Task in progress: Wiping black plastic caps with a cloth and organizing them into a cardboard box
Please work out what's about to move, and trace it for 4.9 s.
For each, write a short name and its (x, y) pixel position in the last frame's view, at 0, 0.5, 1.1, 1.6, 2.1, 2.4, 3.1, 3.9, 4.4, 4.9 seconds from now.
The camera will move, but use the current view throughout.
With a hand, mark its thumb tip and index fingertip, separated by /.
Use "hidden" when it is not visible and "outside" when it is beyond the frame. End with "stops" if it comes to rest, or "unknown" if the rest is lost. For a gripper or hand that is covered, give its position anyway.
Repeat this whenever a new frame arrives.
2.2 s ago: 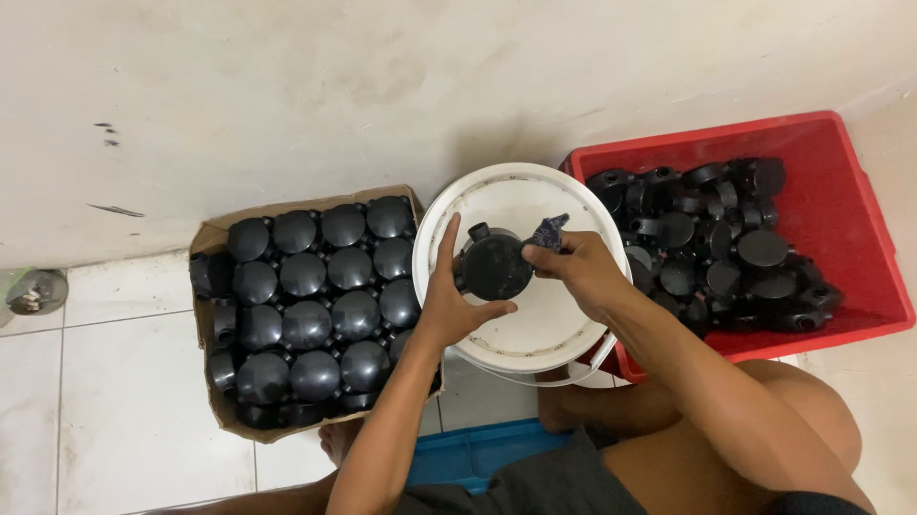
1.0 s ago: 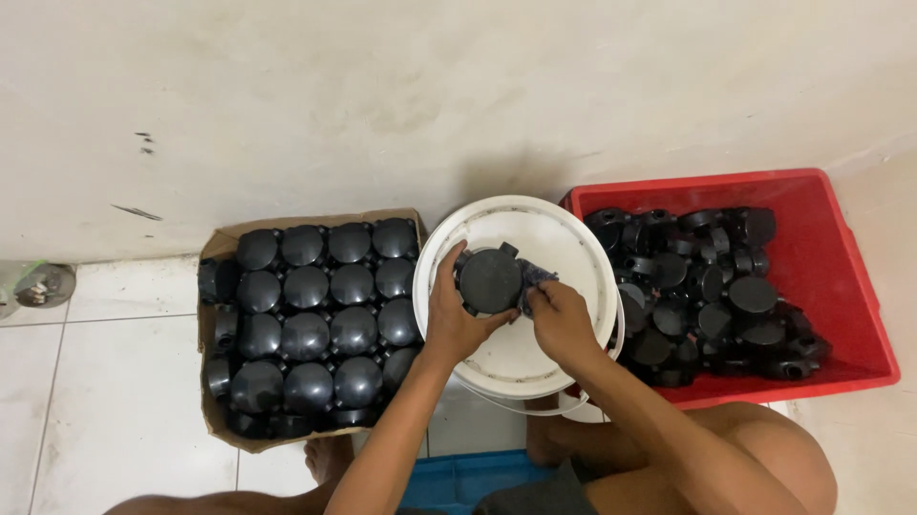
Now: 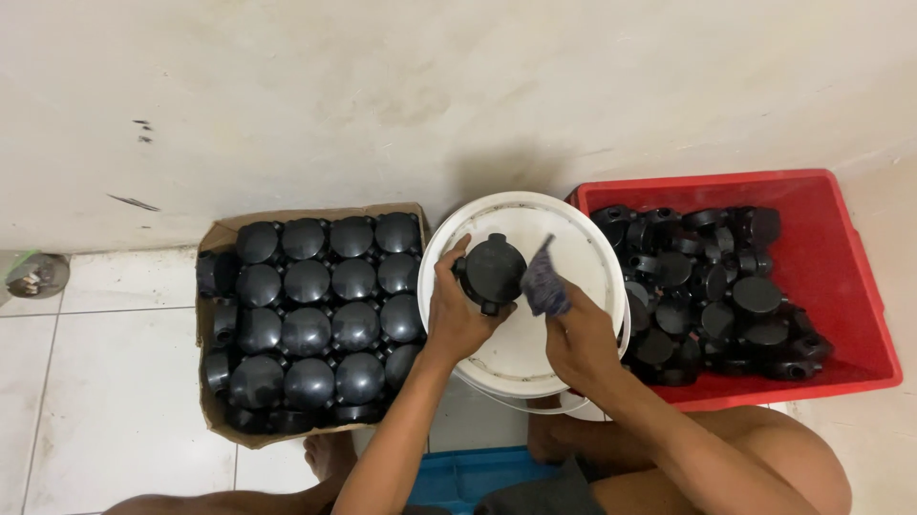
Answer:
round black plastic cap: (493, 272) (479, 287) (472, 286) (492, 287) (497, 288) (495, 290) (305, 253) (254, 315) (247, 329) (241, 333)
blue patterned cloth: (543, 282) (483, 285) (477, 264) (528, 264) (548, 270) (541, 282) (570, 280) stops
left hand: (515, 306)/(467, 253) (503, 315)/(468, 262) (503, 307)/(461, 265) (510, 316)/(479, 264) (496, 313)/(478, 255) (473, 310)/(481, 264) (265, 279)/(265, 247) (222, 342)/(193, 329) (198, 348)/(190, 331) (204, 341)/(202, 326)
right hand: (554, 303)/(538, 290) (483, 340)/(477, 279) (483, 315)/(480, 258) (509, 320)/(510, 292) (550, 257)/(554, 252) (513, 257)/(507, 244) (337, 266)/(333, 240) (272, 303)/(264, 293) (261, 309)/(250, 299) (269, 297)/(254, 287)

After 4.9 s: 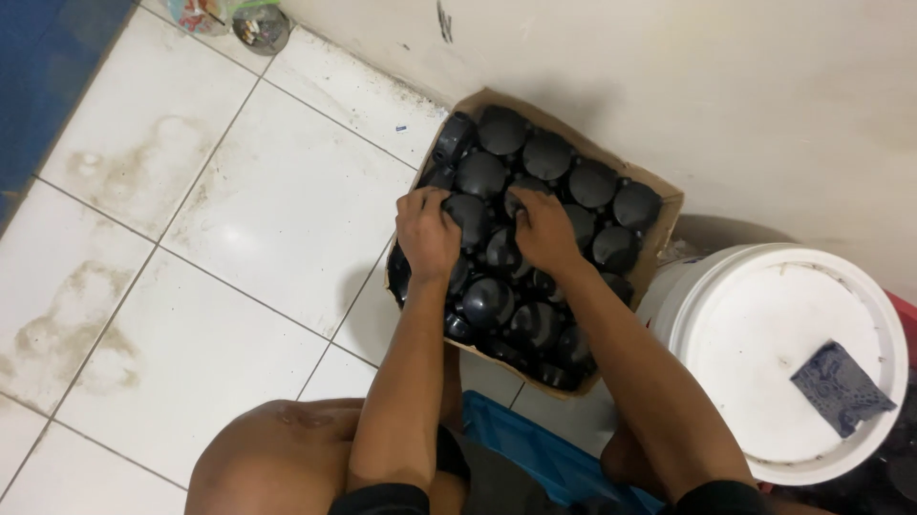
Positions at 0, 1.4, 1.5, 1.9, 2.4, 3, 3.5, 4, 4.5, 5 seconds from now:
blue patterned cloth: (841, 388) (841, 388) (841, 388) (841, 388) (841, 388) (841, 388) (835, 382) (834, 361) (801, 352) (800, 355)
round black plastic cap: hidden hidden hidden (793, 461) (877, 495) outside (841, 357) (815, 371) (796, 356) (804, 366)
left hand: (436, 211)/(447, 197) outside (868, 492)/(862, 470) (781, 470)/(757, 437) (870, 484)/(856, 459) outside (829, 400)/(842, 317) (800, 415)/(824, 324) (770, 369)/(834, 292) (781, 384)/(846, 297)
right hand: (522, 209)/(510, 188) outside/(910, 490) (876, 490)/(867, 476) (826, 484)/(822, 469) (905, 505)/(895, 496) outside (871, 394)/(889, 368) (869, 385)/(876, 369) (774, 388)/(801, 340) (768, 409)/(793, 351)

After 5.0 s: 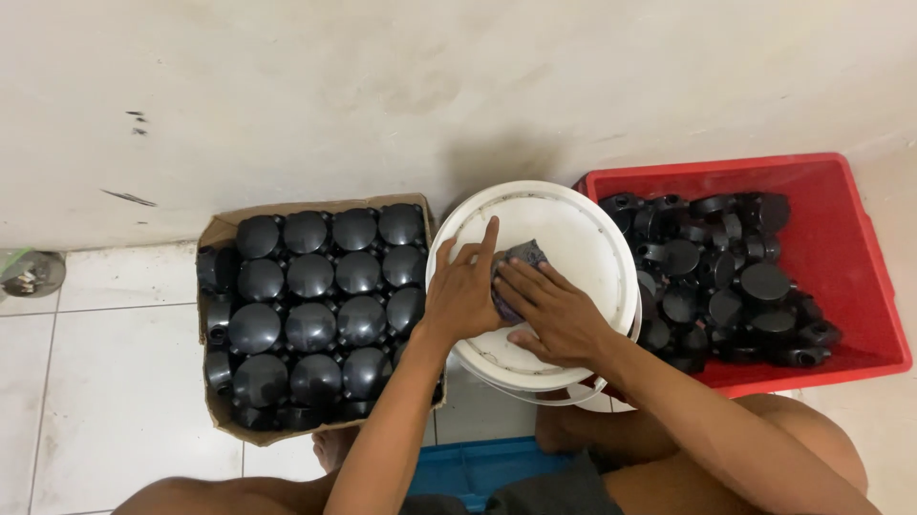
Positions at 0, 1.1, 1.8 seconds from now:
blue patterned cloth: (517, 276) (540, 266) (521, 257)
left hand: (511, 308)/(492, 221) (516, 310)/(505, 229) (527, 301)/(521, 258)
right hand: (502, 337)/(494, 281) (553, 269)/(547, 245) (531, 278)/(528, 246)

